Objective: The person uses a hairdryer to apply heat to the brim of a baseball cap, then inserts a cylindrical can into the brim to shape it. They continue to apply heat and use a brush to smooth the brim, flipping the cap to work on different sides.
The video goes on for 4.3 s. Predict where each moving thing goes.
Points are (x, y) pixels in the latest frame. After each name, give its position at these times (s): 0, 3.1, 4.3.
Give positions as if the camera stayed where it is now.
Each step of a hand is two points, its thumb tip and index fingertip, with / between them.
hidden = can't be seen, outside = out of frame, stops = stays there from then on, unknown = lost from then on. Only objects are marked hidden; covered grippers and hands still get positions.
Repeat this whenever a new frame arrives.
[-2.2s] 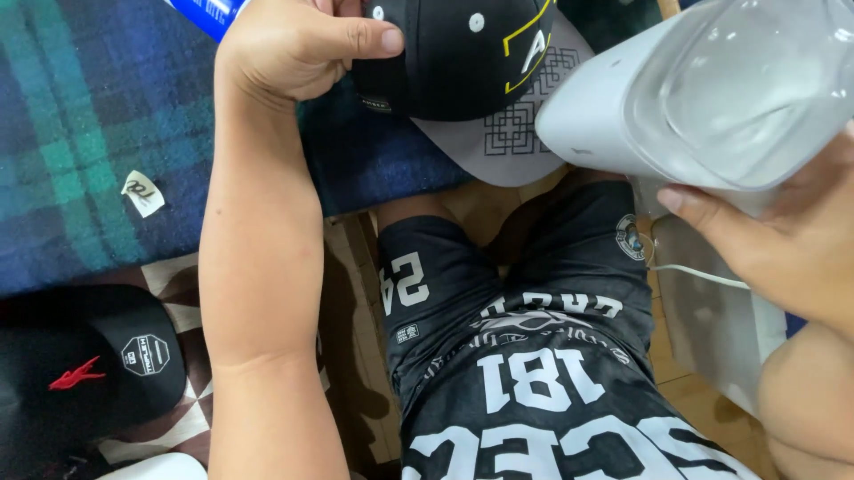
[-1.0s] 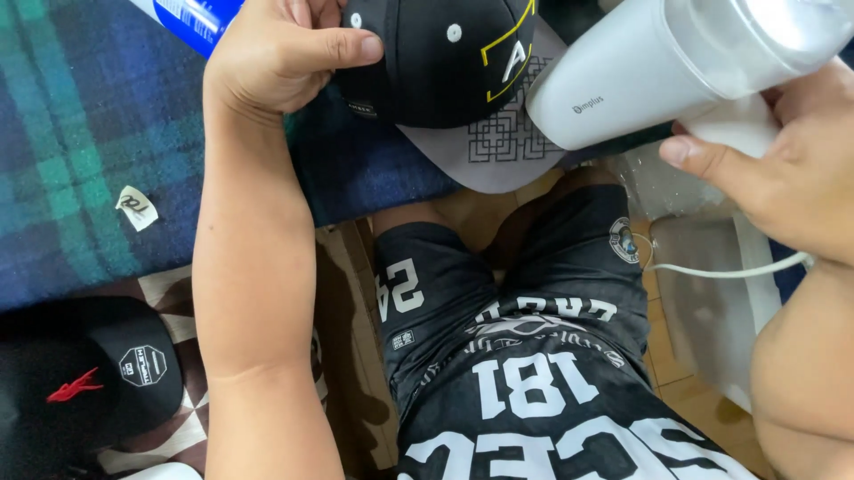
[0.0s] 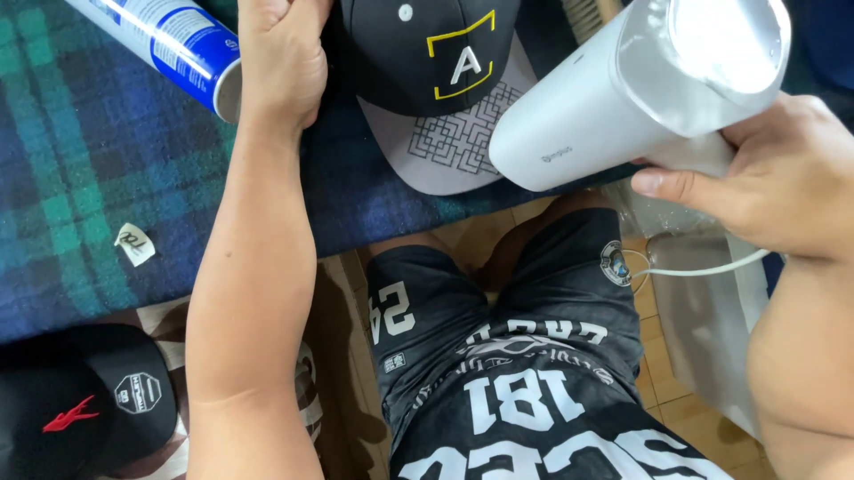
black baseball cap with gray patterned brim and A logo: (434, 73) (452, 96) (444, 93)
white handheld steamer (hairdryer-like): (647, 93) (625, 123) (565, 142)
left hand: outside (333, 71)/(318, 46) (344, 74)/(326, 54)
right hand: (651, 178)/(666, 153) (609, 211)/(643, 138) (562, 238)/(637, 150)

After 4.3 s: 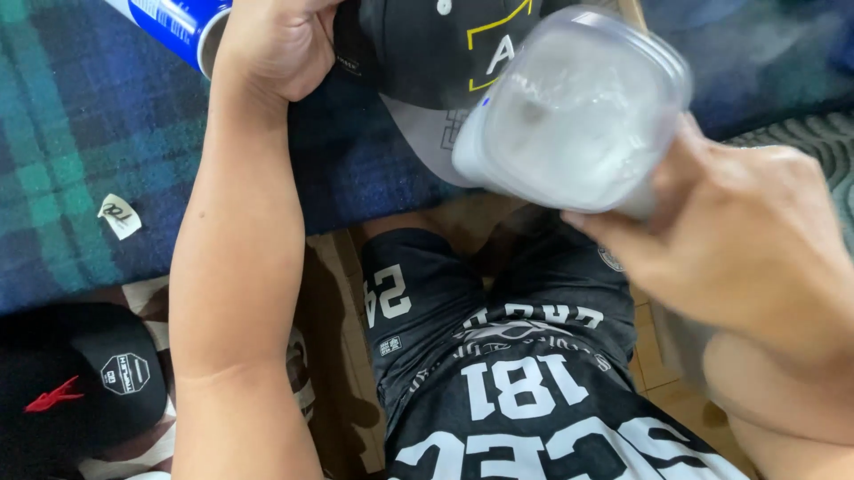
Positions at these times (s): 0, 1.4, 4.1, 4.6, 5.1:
black baseball cap with gray patterned brim and A logo: (447, 69) (441, 57) (520, 56) (489, 56) (455, 56)
white handheld steamer (hairdryer-like): (576, 117) hidden (403, 104) hidden hidden
left hand: (343, 46)/(324, 22) (297, 60)/(271, 44) (360, 44)/outside unknown
right hand: (571, 217)/(650, 126) (660, 87)/(694, 35) (470, 194)/(523, 132) (655, 110)/(697, 52) (675, 79)/(690, 65)

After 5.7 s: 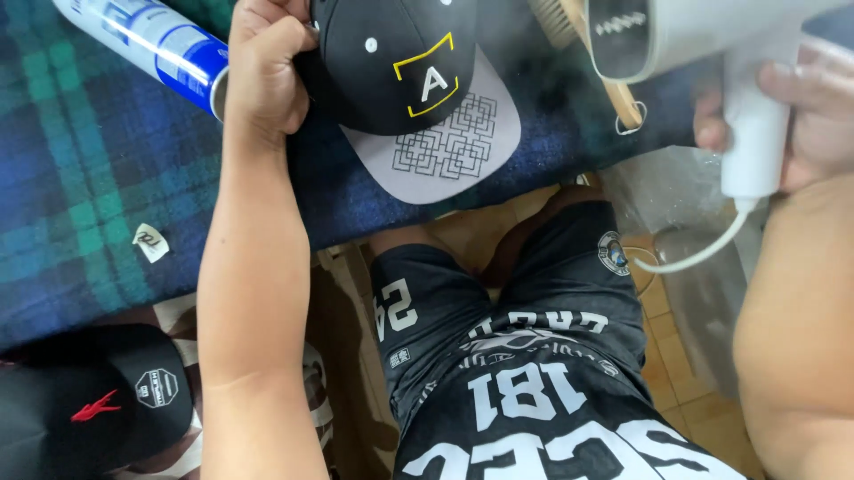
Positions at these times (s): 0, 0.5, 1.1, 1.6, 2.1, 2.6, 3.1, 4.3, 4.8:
black baseball cap with gray patterned brim and A logo: (411, 88) (423, 82) (418, 86) (391, 50) (379, 59) (382, 63) (369, 55) (405, 89) (399, 109)
white handheld steamer (hairdryer-like): (727, 33) (772, 37) (716, 49) (692, 29) (702, 23) stops
left hand: (318, 39)/(292, 35) (336, 133)/(325, 113) (453, 189)/(421, 162) (366, 166)/(356, 150) (365, 158)/(354, 145) (354, 150)/(339, 142) (332, 149)/(331, 146) (404, 214)/(376, 175) (361, 193)/(373, 168)
right hand: (758, 77)/(713, 58) (817, 84)/(770, 70) (758, 60)/(715, 70) (690, 58)/(740, 59) unknown

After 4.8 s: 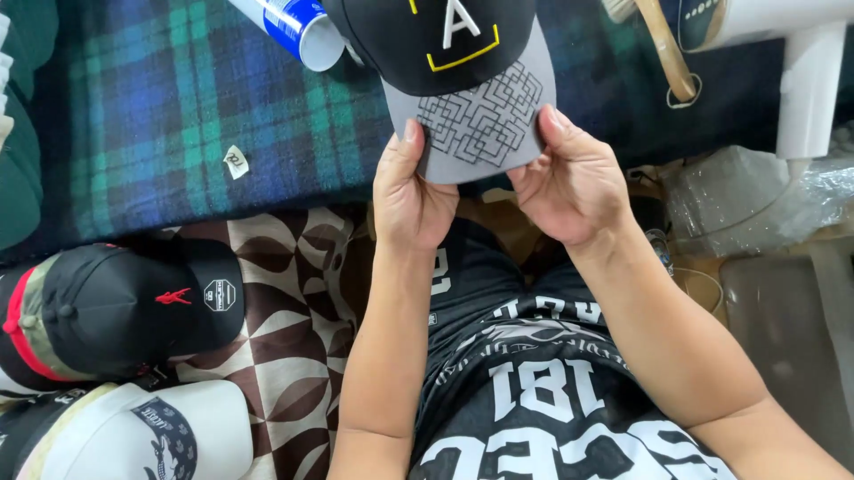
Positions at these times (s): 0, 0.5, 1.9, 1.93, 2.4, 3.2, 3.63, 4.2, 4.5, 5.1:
black baseball cap with gray patterned brim and A logo: (456, 56) (471, 104) (472, 103) (472, 104) (482, 103) (477, 106) (481, 97) (484, 106) (483, 100) (482, 112)
left hand: (414, 122)/(426, 101) (412, 160)/(433, 131) (379, 161)/(424, 129) (378, 161)/(422, 130) (391, 155)/(429, 131) (397, 149)/(427, 131) (410, 146)/(435, 122) (409, 152)/(433, 137) (413, 156)/(438, 130) (402, 179)/(419, 164)
right hand: (545, 107)/(526, 97) (568, 132)/(533, 123) (577, 153)/(525, 127) (581, 151)/(526, 127) (587, 140)/(551, 119) (585, 143)/(582, 88) (607, 135)/(589, 93) (563, 148)/(606, 101) (597, 151)/(583, 113) (579, 157)/(569, 114)

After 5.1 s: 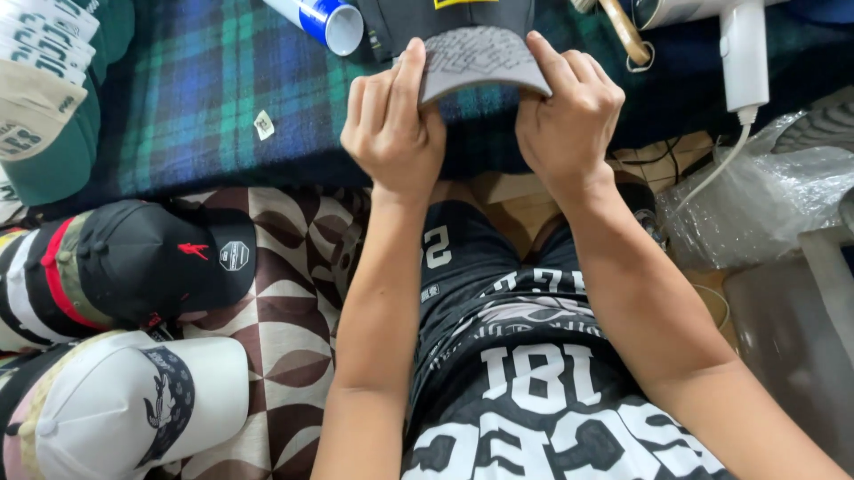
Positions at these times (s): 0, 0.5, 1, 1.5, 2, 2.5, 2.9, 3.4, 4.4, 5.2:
black baseball cap with gray patterned brim and A logo: (464, 24) (469, 28) (462, 33) (461, 37) (468, 57) (440, 52) (425, 4) (466, 22) (502, 68) (479, 54)
left hand: (402, 82)/(414, 50) (399, 90)/(417, 64) (439, 82)/(413, 64) (396, 101)/(416, 69) (414, 153)/(350, 82) (359, 84)/(385, 52) (348, 24)/outside (383, 57)/(406, 33) (409, 66)/(453, 54) (480, 133)/(440, 76)
right hand: (548, 79)/(535, 34) (556, 74)/(556, 11) (544, 94)/(528, 43) (543, 97)/(545, 24) (553, 92)/(516, 48) (537, 101)/(488, 84) (523, 136)/(493, 112) (592, 29)/(517, 27) (604, 18)/(570, 0) (507, 128)/(542, 58)

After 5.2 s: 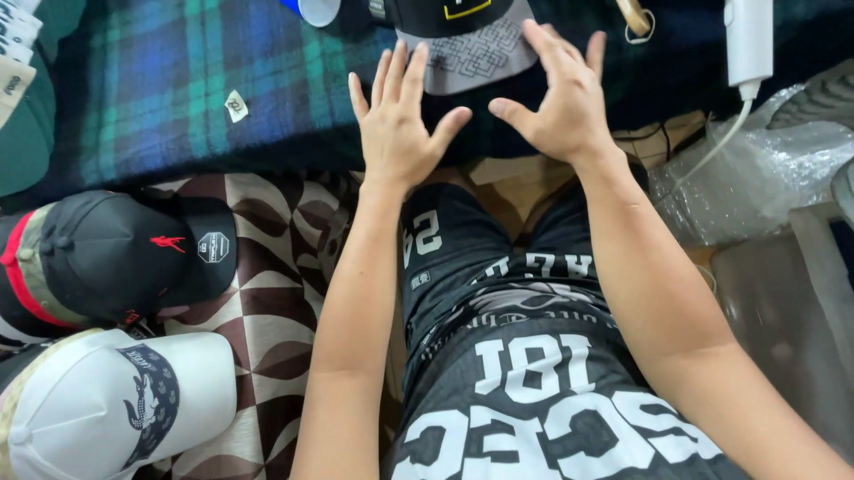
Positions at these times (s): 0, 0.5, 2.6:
black baseball cap with gray patterned brim and A logo: (463, 21) (463, 21) (434, 33)
left hand: (465, 110)/(422, 49) (487, 87)/(437, 35) (403, 74)/(406, 52)
right hand: (494, 104)/(530, 28) (505, 111)/(511, 52) unknown

